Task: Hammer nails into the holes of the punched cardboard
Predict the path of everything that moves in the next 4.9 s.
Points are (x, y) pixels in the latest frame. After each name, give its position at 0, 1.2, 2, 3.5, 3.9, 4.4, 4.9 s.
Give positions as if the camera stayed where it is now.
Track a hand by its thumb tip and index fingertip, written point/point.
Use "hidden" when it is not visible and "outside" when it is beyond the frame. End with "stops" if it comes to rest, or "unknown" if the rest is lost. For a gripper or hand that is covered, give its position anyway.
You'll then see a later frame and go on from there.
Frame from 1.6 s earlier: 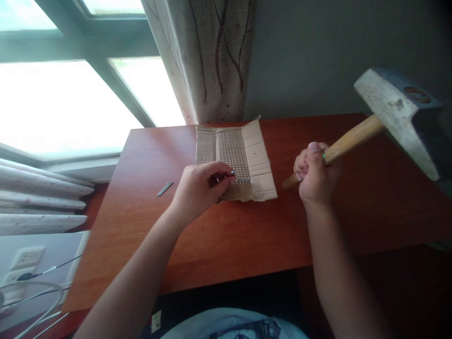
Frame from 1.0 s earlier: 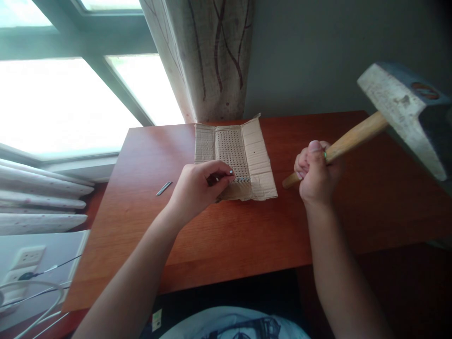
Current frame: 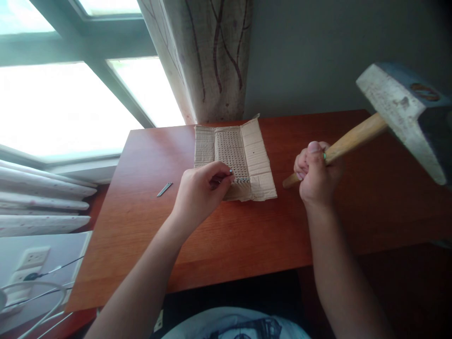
hammer with wooden handle: (370, 127) (296, 153) (262, 166) (267, 164) (259, 169) (253, 174) (333, 146)
right hand: (312, 142)/(315, 165) (286, 174)/(297, 181) (277, 189)/(307, 200) (280, 185)/(309, 200) (273, 188)/(297, 202) (272, 192)/(290, 204) (298, 163)/(313, 180)

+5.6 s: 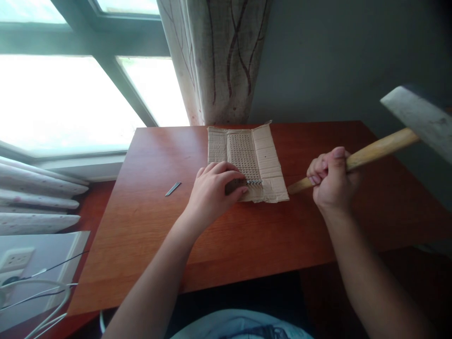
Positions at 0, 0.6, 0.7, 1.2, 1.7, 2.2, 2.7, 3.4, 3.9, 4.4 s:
hammer with wooden handle: (395, 140) (386, 141) (383, 139) (365, 135) (369, 134) (369, 134) (371, 136) (371, 135) (361, 133) (280, 166)
steel nail: (172, 188) (172, 188) (172, 188) (172, 188) (178, 186) (190, 181) (243, 174) (245, 177) stops
left hand: (244, 187)/(244, 180) (213, 159)/(212, 153) (203, 161)/(201, 156) (177, 185)/(174, 187) (179, 186)/(176, 188) (190, 182)/(188, 182) (241, 180)/(240, 178) (241, 181)/(241, 181) stops
right hand: (338, 145)/(330, 171) (324, 149)/(324, 175) (322, 148)/(323, 174) (316, 146)/(318, 172) (318, 147)/(321, 172) (318, 146)/(320, 171) (318, 146)/(320, 170) (319, 146)/(321, 171) (316, 146)/(316, 172) (293, 185)/(313, 197)

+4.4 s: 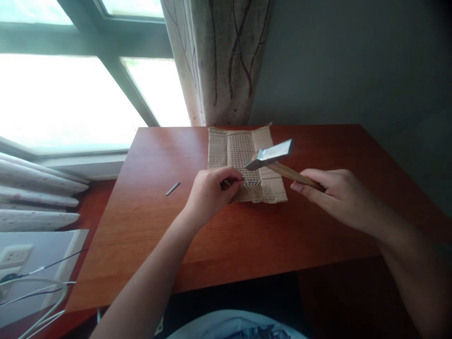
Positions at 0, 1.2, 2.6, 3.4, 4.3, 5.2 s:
hammer with wooden handle: (278, 168) (271, 171) (265, 177) hidden (380, 139) (374, 139)
left hand: (239, 183)/(241, 184) (239, 183)/(241, 185) (240, 190)/(239, 181) (241, 190)/(241, 179) (220, 175)/(222, 167) (177, 186)/(174, 189)
right hand: (291, 186)/(310, 198) (291, 189)/(312, 204) (287, 194)/(302, 207) unknown

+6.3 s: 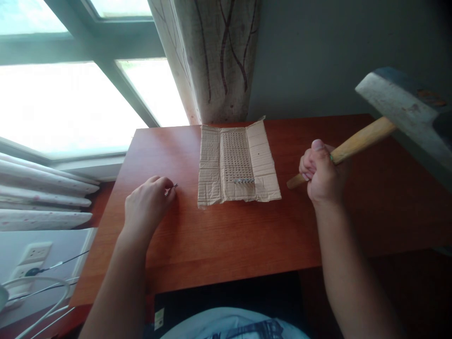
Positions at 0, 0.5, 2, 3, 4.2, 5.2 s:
hammer with wooden handle: (374, 131) (374, 132) (378, 132) (354, 127) (258, 164) (261, 168)
steel nail: (174, 186) (171, 175) (230, 175) (230, 177) (230, 178) (230, 181)
left hand: (174, 187)/(171, 190) (174, 179)/(170, 176) (226, 179)/(229, 177) (226, 180)/(230, 179) (227, 181)/(231, 182) (230, 187)/(230, 177)
right hand: (315, 139)/(319, 171) (314, 140)/(318, 171) (316, 141)/(318, 172) (305, 141)/(313, 170) (281, 185)/(303, 198) (280, 189)/(300, 202)

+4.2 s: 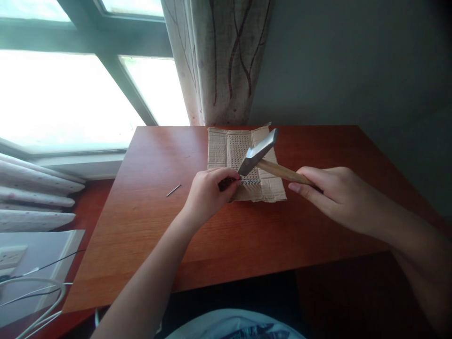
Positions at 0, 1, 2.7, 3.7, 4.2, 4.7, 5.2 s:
hammer with wooden handle: (268, 166) (271, 170) hidden (388, 139) (380, 136) (363, 127) (368, 123)
left hand: (236, 181)/(239, 182) (237, 187)/(238, 178) (238, 186)/(239, 174) (237, 187)/(238, 175) (237, 186)/(238, 175) (200, 167)/(208, 160) (173, 188)/(170, 191)

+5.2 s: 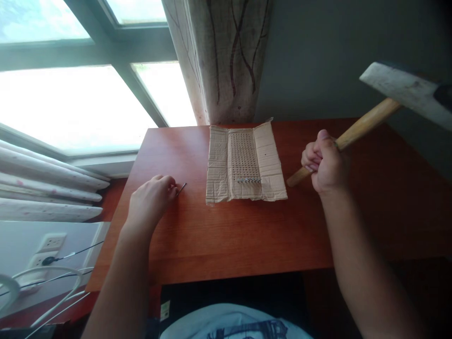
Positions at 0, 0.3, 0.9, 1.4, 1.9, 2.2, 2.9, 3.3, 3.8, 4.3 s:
hammer with wooden handle: (378, 114) (376, 116) (373, 118) (373, 120) (371, 119) (375, 118) (344, 124) (271, 163) (261, 163) (263, 162)
steel nail: (182, 188) (183, 190) (190, 179) (228, 166) (233, 173) (233, 174) (233, 176) stops
left hand: (178, 186)/(175, 189) (179, 186)/(175, 190) (188, 185)/(188, 185) (228, 174)/(227, 169) (231, 177)/(232, 176) (231, 178)/(232, 176) (233, 179)/(233, 178) stops
right hand: (326, 129)/(326, 160) (320, 130)/(323, 160) (317, 132)/(321, 161) (315, 132)/(320, 162) (312, 134)/(320, 163) (317, 132)/(321, 162) (303, 141)/(313, 168) (284, 182)/(306, 195) stops

